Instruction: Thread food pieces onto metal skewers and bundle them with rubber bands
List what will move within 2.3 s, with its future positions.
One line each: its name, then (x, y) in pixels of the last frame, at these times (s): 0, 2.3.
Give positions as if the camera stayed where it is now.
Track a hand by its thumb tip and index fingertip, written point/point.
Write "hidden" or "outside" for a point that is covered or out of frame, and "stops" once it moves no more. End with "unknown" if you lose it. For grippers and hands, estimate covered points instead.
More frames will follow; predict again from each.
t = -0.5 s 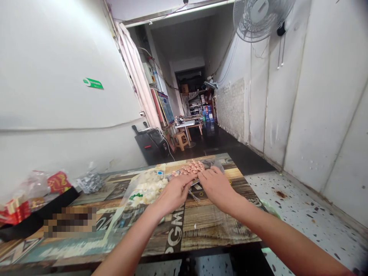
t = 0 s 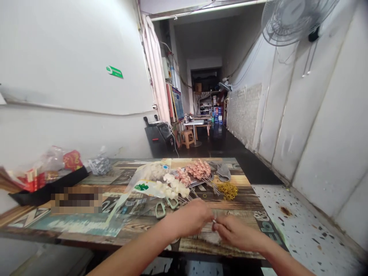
bundle of skewers with white food pieces: (177, 189) (178, 173)
left hand: (208, 219)/(210, 223) (140, 188)/(141, 187)
right hand: (217, 223)/(220, 234) (148, 192)/(147, 194)

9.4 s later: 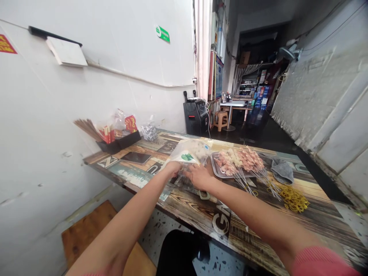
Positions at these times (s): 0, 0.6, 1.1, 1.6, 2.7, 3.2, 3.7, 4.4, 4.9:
bundle of skewers with white food pieces: hidden hidden (182, 169) (190, 200) (297, 174) (274, 176) (285, 173) (297, 183) (301, 180)
left hand: (185, 163)/(184, 166) (186, 158)/(187, 163) (183, 185)/(179, 192) (201, 260)/(203, 259) (292, 219)/(286, 212) (287, 223)/(292, 231) (289, 224)/(293, 239) (302, 256)/(299, 272) (296, 252)/(294, 257)
right hand: (188, 177)/(183, 173) (188, 180)/(187, 180) (195, 183)/(185, 185) (193, 244)/(196, 255) (289, 205)/(281, 205) (281, 207)/(275, 207) (283, 210)/(279, 214) (302, 241)/(293, 244) (300, 234)/(299, 255)

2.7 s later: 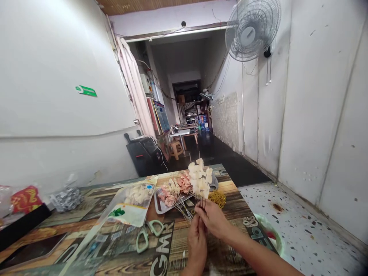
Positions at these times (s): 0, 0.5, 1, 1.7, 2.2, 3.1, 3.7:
bundle of skewers with white food pieces: (201, 182) (191, 190) (198, 184) (195, 190) (194, 188) (186, 200) (174, 198)
left hand: (203, 219)/(205, 215) (204, 224)/(208, 228) (205, 224)/(209, 234) (205, 245)/(209, 260) (197, 245)/(204, 250) (179, 238)/(182, 229) (194, 228)/(195, 226)
right hand: (197, 209)/(196, 212) (197, 213)/(197, 216) (201, 214)/(201, 220) (198, 233)/(199, 240) (193, 228)/(199, 245) (195, 231)/(199, 243) (193, 237)/(194, 250)

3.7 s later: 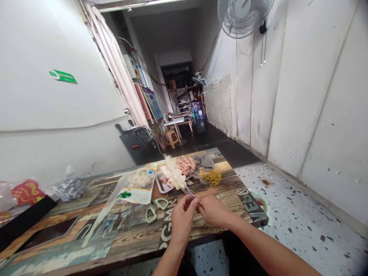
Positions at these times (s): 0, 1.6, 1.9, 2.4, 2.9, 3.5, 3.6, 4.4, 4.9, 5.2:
bundle of skewers with white food pieces: (175, 177) (166, 195) (165, 195) (170, 209) (148, 220) (168, 239) (169, 238) (173, 229) (177, 227) (173, 229)
yellow rubber band: hidden hidden hidden hidden hidden hidden (214, 180) (208, 175) (196, 175) (197, 177)
left hand: (196, 198)/(196, 197) (194, 237)/(211, 226) (204, 244)/(224, 228) (225, 261)/(236, 253) (187, 196)/(194, 194) (192, 178)/(196, 180) (192, 178)/(197, 181) (196, 178)/(201, 183) (196, 174)/(196, 182) (195, 173)/(197, 181)
right hand: (195, 205)/(196, 214) (198, 231)/(207, 227) (210, 243)/(214, 248) outside (215, 183)/(215, 184) (216, 182)/(216, 184) (214, 179)/(215, 182) (209, 174)/(211, 176) (197, 179)/(200, 181) (208, 176)/(207, 180)

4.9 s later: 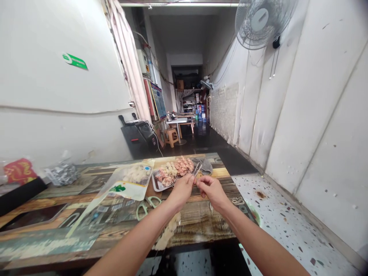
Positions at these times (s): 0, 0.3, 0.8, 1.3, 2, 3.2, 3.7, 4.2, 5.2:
bundle of skewers with white food pieces: (169, 228) (165, 230) (160, 232) (168, 228) (172, 231) (161, 230) (157, 229) (127, 209) (159, 197)
yellow rubber band: (195, 178) (196, 180) (200, 174) (207, 167) (206, 175) (192, 190) (197, 170) (192, 172) (182, 177)
left hand: (195, 177)/(194, 185) (194, 175)/(195, 184) (192, 178)/(191, 187) (201, 180)/(197, 189) (202, 181)/(204, 191) (190, 170)/(187, 176) (191, 172)/(189, 178) (185, 173)/(181, 176) (177, 171)/(181, 167)
right hand: (196, 181)/(198, 184) (207, 181)/(206, 184) (205, 173)/(202, 174) (214, 165)/(210, 159) (212, 176)/(209, 163) (199, 202)/(203, 211) (222, 158)/(207, 161) (194, 174)/(186, 181) (192, 180)/(195, 188)

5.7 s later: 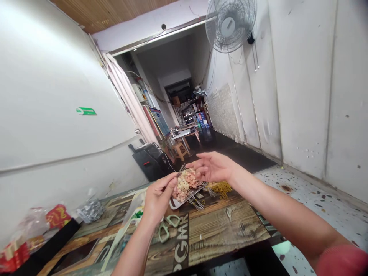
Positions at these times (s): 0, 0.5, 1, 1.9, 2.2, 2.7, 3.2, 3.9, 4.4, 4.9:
bundle of skewers with white food pieces: (141, 202) (147, 199) (148, 200) (154, 200) (160, 211) (181, 180) (181, 182) (181, 184) (177, 182) (176, 166)
left hand: (176, 179)/(177, 174) (182, 185)/(186, 176) (181, 184)/(184, 182) (197, 203)/(201, 208) (200, 216)/(206, 221) (172, 254)/(176, 242) (168, 265)/(172, 252) (167, 264)/(171, 251) (188, 187)/(188, 192) (186, 175)/(188, 179)
right hand: (196, 158)/(186, 165) (189, 223)/(189, 223) (212, 163)/(196, 171) (205, 208)/(204, 212) (206, 217)/(211, 226) (198, 190)/(199, 196) unknown

